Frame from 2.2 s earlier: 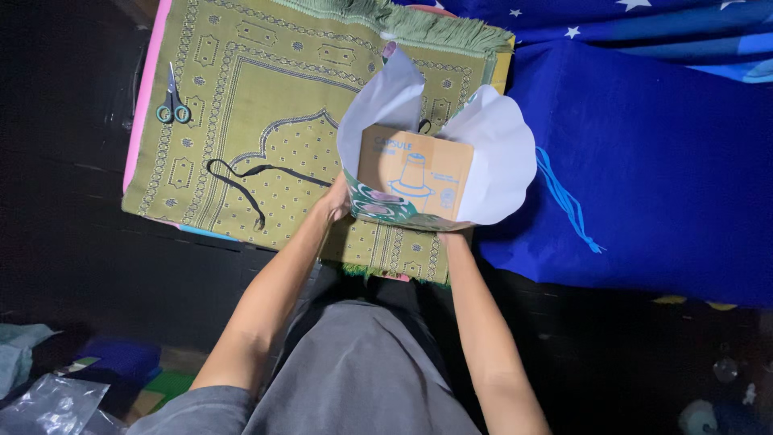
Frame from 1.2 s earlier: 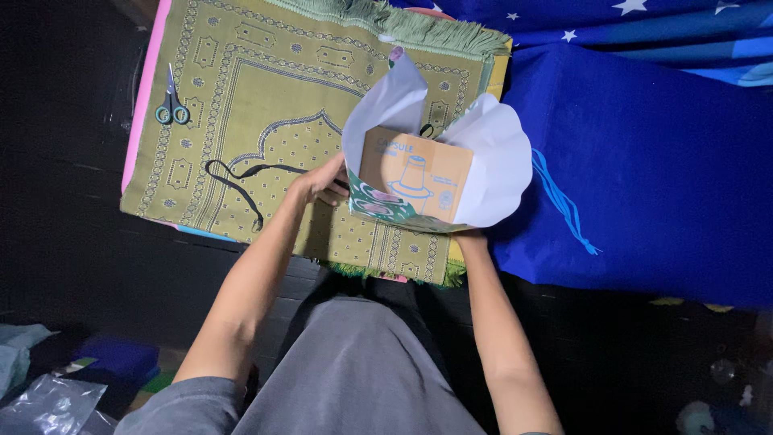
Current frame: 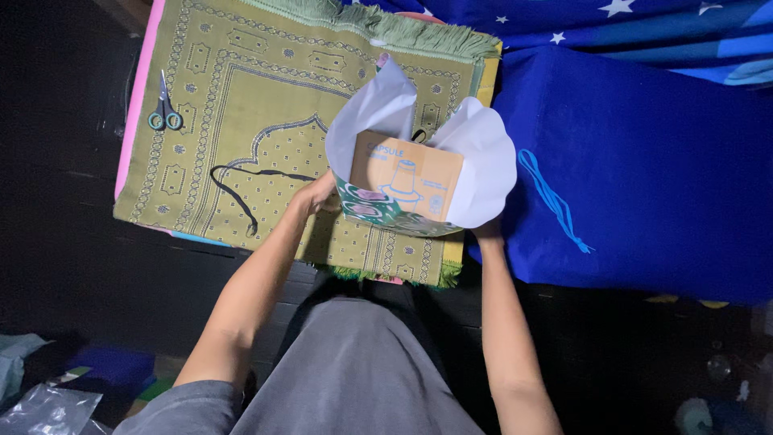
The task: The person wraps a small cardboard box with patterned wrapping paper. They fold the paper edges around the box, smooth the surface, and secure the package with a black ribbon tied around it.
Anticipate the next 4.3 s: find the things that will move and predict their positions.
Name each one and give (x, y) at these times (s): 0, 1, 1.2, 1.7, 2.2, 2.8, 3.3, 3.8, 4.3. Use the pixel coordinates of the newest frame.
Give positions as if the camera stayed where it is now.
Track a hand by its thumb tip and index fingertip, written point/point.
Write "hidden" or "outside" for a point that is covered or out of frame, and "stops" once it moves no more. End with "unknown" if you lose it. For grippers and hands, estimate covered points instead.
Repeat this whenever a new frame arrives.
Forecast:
green and pink patterned wrapping paper: (418, 172) (419, 169) (418, 169) (425, 169) (427, 169) (428, 171) (423, 170) (433, 171) (429, 173)
black ribbon: (272, 173) (272, 173) (272, 173) (277, 177) (303, 191) (305, 204) (328, 199) (401, 190) (401, 190)
left hand: (349, 163)/(359, 173) (338, 144)/(347, 139) (322, 161)/(327, 139) (397, 229)/(345, 154) (393, 227)/(347, 156) (383, 239)/(338, 161) (313, 187)/(313, 169) (350, 180)/(347, 175) (355, 184)/(364, 187)
right hand: (460, 199)/(476, 178) (473, 197)/(475, 184) (471, 201)/(473, 187) (458, 205)/(467, 186) (517, 197)/(512, 197) (511, 193)/(505, 190) (496, 208)/(518, 194) (443, 215)/(455, 204) (437, 208)/(442, 197)

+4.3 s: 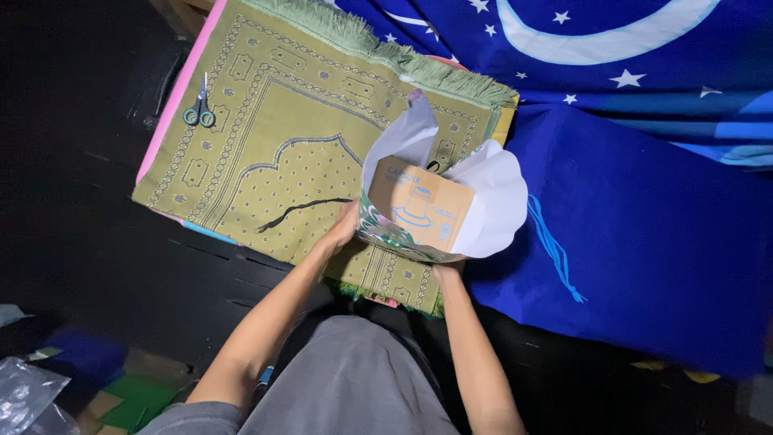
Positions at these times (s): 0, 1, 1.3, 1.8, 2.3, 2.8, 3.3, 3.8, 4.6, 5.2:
small cardboard box: (419, 203) (381, 174) (364, 163) (332, 152) (312, 145) (327, 163) (335, 155) (333, 156) (328, 154) (188, 136)
green and pink patterned wrapping paper: (435, 196) (400, 166) (386, 157) (356, 143) (328, 133) (356, 149) (364, 145) (362, 146) (361, 143) (233, 131)
black ribbon: (308, 204) (308, 204) (308, 204) (308, 204) (308, 204) (308, 204) (264, 165) (312, 175) (327, 180) (259, 186)
left hand: (363, 196)/(371, 201) (310, 162)/(323, 166) (291, 159)/(302, 175) (253, 143)/(259, 131) (256, 140)/(252, 125) (247, 146)/(249, 141) (240, 144)/(247, 136) (253, 143)/(253, 140) (213, 138)/(227, 122) (176, 156)/(183, 101)
right hand: (437, 231)/(443, 221) (407, 210)/(411, 201) (397, 195)/(402, 187) (368, 181)/(371, 173) (359, 175)/(360, 168) (356, 189)/(361, 180) (363, 194)/(368, 186) (367, 190)/(368, 182) (362, 190)/(372, 180) (272, 177)/(297, 138)

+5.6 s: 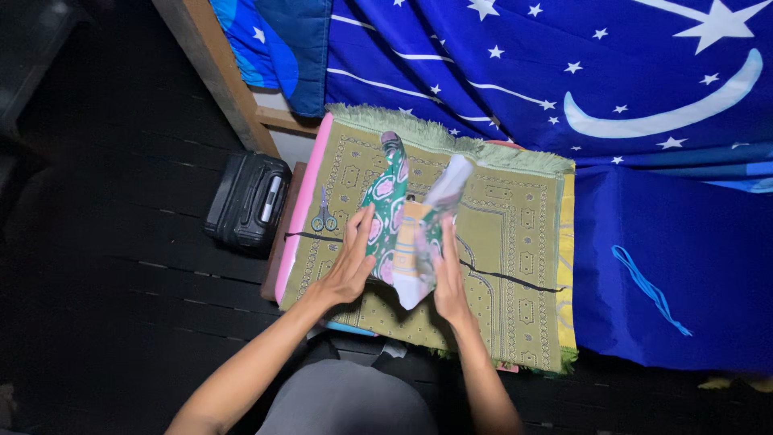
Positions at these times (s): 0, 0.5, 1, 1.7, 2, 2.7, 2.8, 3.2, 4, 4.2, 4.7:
small cardboard box: (411, 236) (409, 239) (409, 249) (406, 251) (402, 251) (402, 251) (402, 251) (402, 251) hidden hidden hidden
green and pink patterned wrapping paper: (408, 224) (406, 224) (421, 238) (419, 245) (421, 245) (409, 241) (410, 242) (410, 241) (398, 225) (397, 228) (402, 219)
left hand: (374, 255)/(374, 207) (358, 195)/(358, 174) (387, 159)/(393, 153) (403, 132)/(409, 135) (361, 150)/(370, 142) (358, 196)/(377, 179) (362, 204)/(377, 182) (360, 208)/(373, 184) (359, 252)/(371, 202) (355, 257)/(367, 207) (360, 257)/(377, 211)
right hand: (436, 255)/(447, 221) (451, 247)/(458, 221) (458, 223)/(451, 203) (441, 236)/(437, 217) (448, 194)/(443, 176) (398, 170)/(403, 166) (405, 169)/(405, 165) (425, 162)/(429, 146) (417, 272)/(408, 238) (415, 265)/(407, 239) (424, 258)/(410, 242)

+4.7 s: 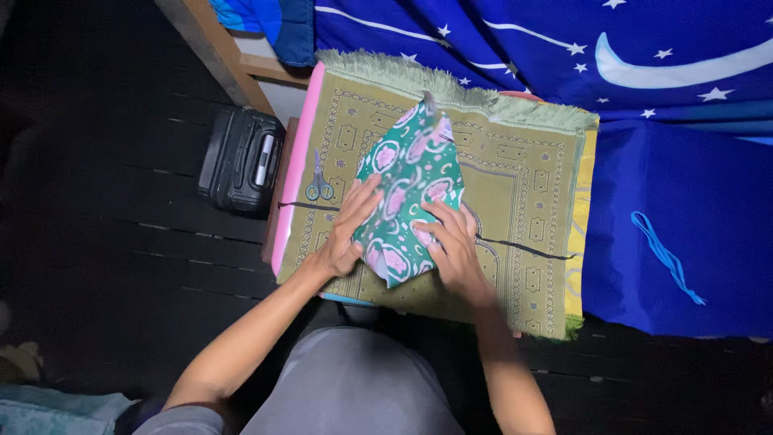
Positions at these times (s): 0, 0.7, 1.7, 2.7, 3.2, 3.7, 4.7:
green and pink patterned wrapping paper: (407, 199) (405, 200) (400, 200) (398, 217) (397, 219) (394, 216) (408, 196)
left hand: (359, 243)/(380, 189) (380, 208)/(385, 154) (371, 201)/(376, 145) (397, 195)/(407, 162) (382, 183)/(400, 158) (357, 169)/(373, 144) (374, 204)/(382, 158)
right hand: (432, 242)/(417, 223) (401, 223)/(404, 184) (386, 210)/(401, 167) (430, 186)/(437, 174) (443, 182)/(453, 161) (433, 181)/(443, 167) (417, 212)/(428, 205)

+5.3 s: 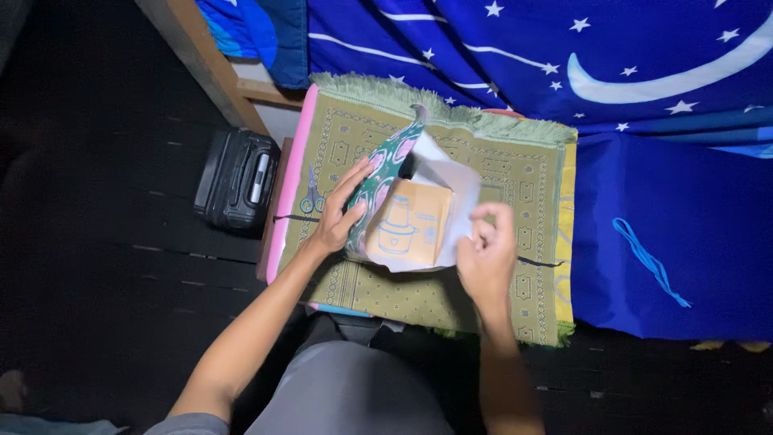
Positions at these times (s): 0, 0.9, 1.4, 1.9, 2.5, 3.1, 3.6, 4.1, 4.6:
small cardboard box: (408, 225) (406, 222) (415, 233) (426, 235) (421, 232) (422, 238) hidden hidden hidden
green and pink patterned wrapping paper: (407, 199) (396, 191) (394, 189) (410, 190) (408, 189) stops
left hand: (364, 206)/(370, 166) (338, 242)/(360, 211) (369, 268)/(377, 213) (397, 270)/(418, 215) (396, 256)/(409, 209) (394, 264)/(408, 226) (396, 273)/(413, 226) (403, 264)/(421, 238) (411, 257)/(419, 248)
right hand: (465, 238)/(476, 215) (432, 256)/(431, 216) (414, 280)/(440, 225) (426, 282)/(445, 233) (421, 268)/(450, 211) (425, 271)/(442, 217) (414, 269)/(423, 209) (426, 267)/(419, 209) (401, 270)/(417, 211)

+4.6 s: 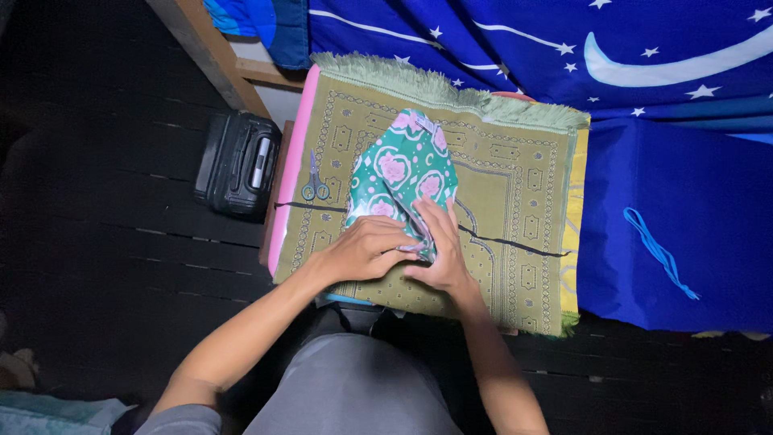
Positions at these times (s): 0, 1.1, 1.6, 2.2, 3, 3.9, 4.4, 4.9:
left hand: (409, 255)/(418, 246) (398, 254)/(399, 229) (400, 242)/(407, 228) (392, 245)/(396, 206) (373, 234)/(374, 202) (379, 235)/(389, 209) (368, 236)/(373, 227) (374, 207)/(384, 203)
right hand: (399, 267)/(417, 205) (402, 256)/(406, 214) (410, 247)/(403, 216) (413, 242)/(406, 220) (413, 235)/(410, 223) (408, 244)/(411, 215) (402, 254)/(427, 204) (446, 226)/(457, 202)

